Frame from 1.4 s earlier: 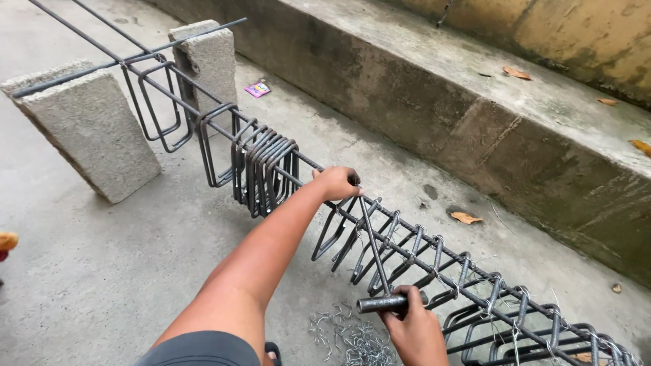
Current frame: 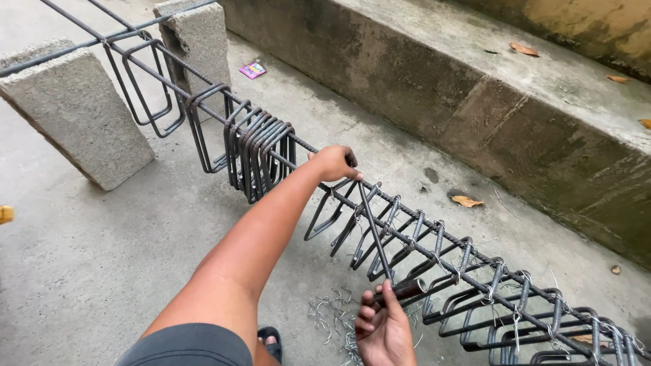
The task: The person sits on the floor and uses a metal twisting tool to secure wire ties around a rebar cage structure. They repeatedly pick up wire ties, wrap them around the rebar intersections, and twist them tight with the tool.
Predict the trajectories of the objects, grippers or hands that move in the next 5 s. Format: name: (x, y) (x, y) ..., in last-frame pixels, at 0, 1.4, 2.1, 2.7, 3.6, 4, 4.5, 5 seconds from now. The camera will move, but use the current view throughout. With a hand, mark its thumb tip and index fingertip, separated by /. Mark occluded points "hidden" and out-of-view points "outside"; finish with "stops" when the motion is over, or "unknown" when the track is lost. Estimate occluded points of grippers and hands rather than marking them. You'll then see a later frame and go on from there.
T-shaped metal twisting tool: (380, 249) (352, 242) (421, 209) (437, 154) (434, 149) (434, 172) (429, 165) (407, 143)
left hand: (362, 178)/(352, 168) (356, 165)/(348, 166) (348, 161)/(342, 162) (339, 173)/(329, 176) (332, 198)/(323, 192) (343, 209)/(337, 192) (343, 216)/(341, 194) (346, 215)/(344, 189)
right hand: (390, 286)/(380, 290) (334, 283)/(339, 285) (425, 221)/(431, 241) (467, 147)/(465, 159) (465, 130)/(470, 137) (478, 161)/(476, 165) (457, 152)/(462, 157) (433, 105)/(436, 111)

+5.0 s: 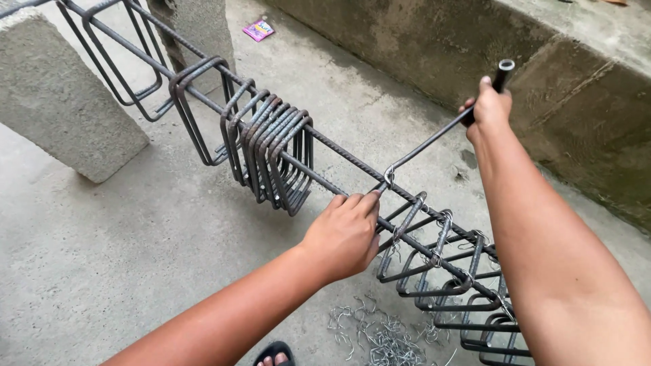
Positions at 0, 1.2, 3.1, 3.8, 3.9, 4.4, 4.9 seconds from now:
T-shaped metal twisting tool: (448, 127) (368, 99) (320, 324) (362, 143) (390, 122) outside outside
right hand: (489, 79)/(492, 86) (334, 9)/(329, 29) (321, 335)/(292, 318) (340, 139)/(326, 91) (368, 110)/(337, 68) outside outside

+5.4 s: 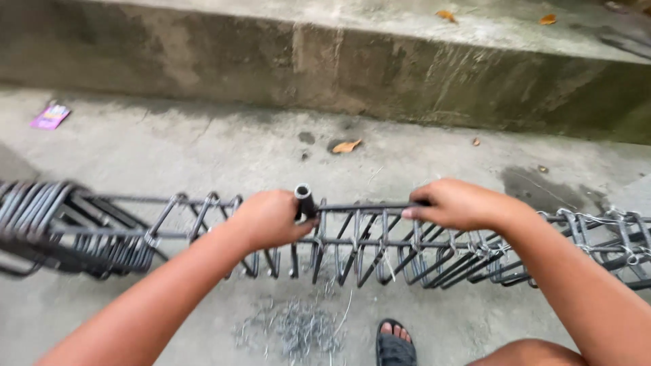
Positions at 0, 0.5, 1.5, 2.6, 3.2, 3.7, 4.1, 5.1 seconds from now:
T-shaped metal twisting tool: (344, 207) (313, 140) (199, 175) (185, 203) (198, 204) (200, 192) (194, 194) (196, 186)
left hand: (306, 227)/(290, 222) (149, 213)/(135, 219) (175, 214)/(172, 217) (175, 219)/(171, 220) (173, 219)/(170, 221) stops
right hand: (413, 216)/(423, 222) (363, 181)/(372, 184) (248, 215)/(256, 207) (242, 216)/(262, 213) (250, 213)/(273, 211) (254, 211)/(277, 212) (250, 212)/(273, 213) (249, 211)/(271, 213)

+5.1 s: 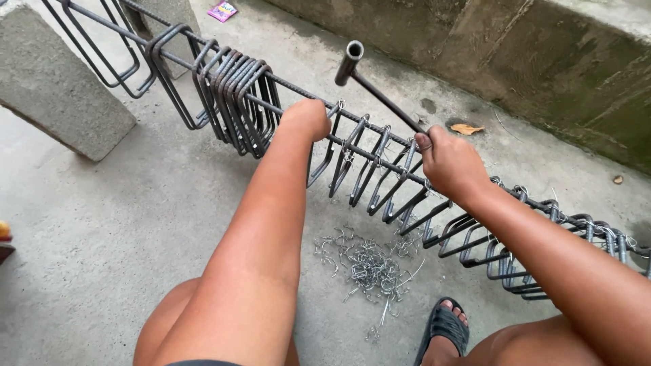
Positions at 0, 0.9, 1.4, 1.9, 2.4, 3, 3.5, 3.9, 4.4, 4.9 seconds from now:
T-shaped metal twisting tool: (376, 95) (378, 101) (405, 68) (387, 57) (374, 97) (385, 64) (374, 94) (368, 100) (401, 87) (412, 102)
left hand: (323, 121)/(314, 124) (323, 123)/(313, 124) (323, 122)/(312, 124) (324, 121)/(311, 124) (329, 118)/(312, 120) (328, 117)/(314, 119) (328, 116)/(314, 117) (328, 118)/(314, 118) (333, 110)/(319, 105) (352, 135)/(341, 133)
right hand: (416, 135)/(426, 148) (413, 132)/(418, 150) (430, 117)/(430, 140) (414, 109)/(417, 129) (409, 125)/(416, 142) (412, 119)/(415, 139) (412, 126)/(418, 142) (408, 129)/(416, 146) (440, 127)/(443, 145) (448, 142)/(446, 159)

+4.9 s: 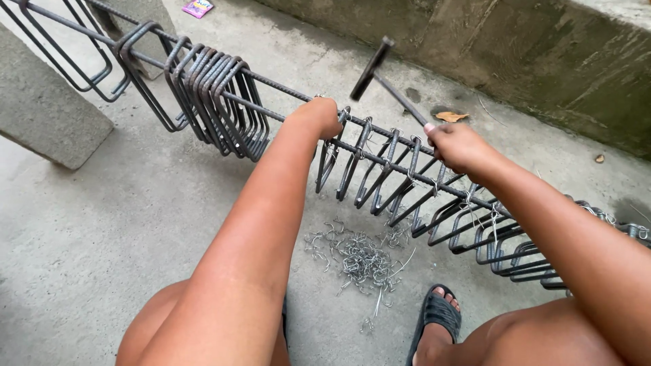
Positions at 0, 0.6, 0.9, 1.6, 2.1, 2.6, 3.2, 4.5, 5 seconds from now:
T-shaped metal twisting tool: (394, 91) (385, 102) (389, 95) (392, 90) (393, 101) (419, 101) (428, 103) (450, 127) (464, 115)
left hand: (336, 128)/(325, 127) (332, 127)/(322, 126) (330, 127)/(322, 127) (332, 126)/(322, 125) (337, 116)/(328, 112) (363, 139)/(349, 132) (357, 136)/(349, 150) (386, 147)/(376, 156) (386, 146)/(374, 154)
right hand: (432, 131)/(431, 148) (417, 133)/(417, 152) (417, 130)/(415, 150) (424, 135)/(425, 152) (440, 127)/(447, 141) (455, 142)/(455, 156) (451, 147)/(450, 164) (486, 161)/(484, 175) (494, 156)/(493, 170)

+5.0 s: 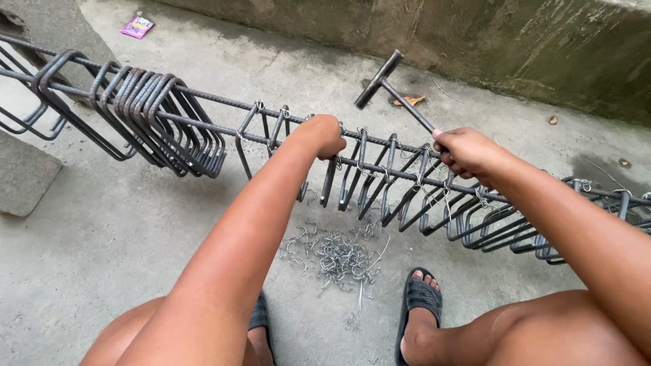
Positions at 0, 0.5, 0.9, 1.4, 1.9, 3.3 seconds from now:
T-shaped metal twisting tool: (402, 101) (395, 112) (402, 122) (385, 171) (390, 137) (402, 123)
left hand: (337, 142)/(328, 152) (335, 143)/(326, 144) (331, 143)/(324, 153) (332, 143)/(323, 153) (325, 136)/(322, 149) (362, 150)/(353, 156)
right hand: (436, 137)/(438, 150) (429, 145)/(431, 161) (431, 164)/(436, 185) (417, 208)/(422, 229) (429, 178)/(430, 201) (445, 154)/(450, 169)

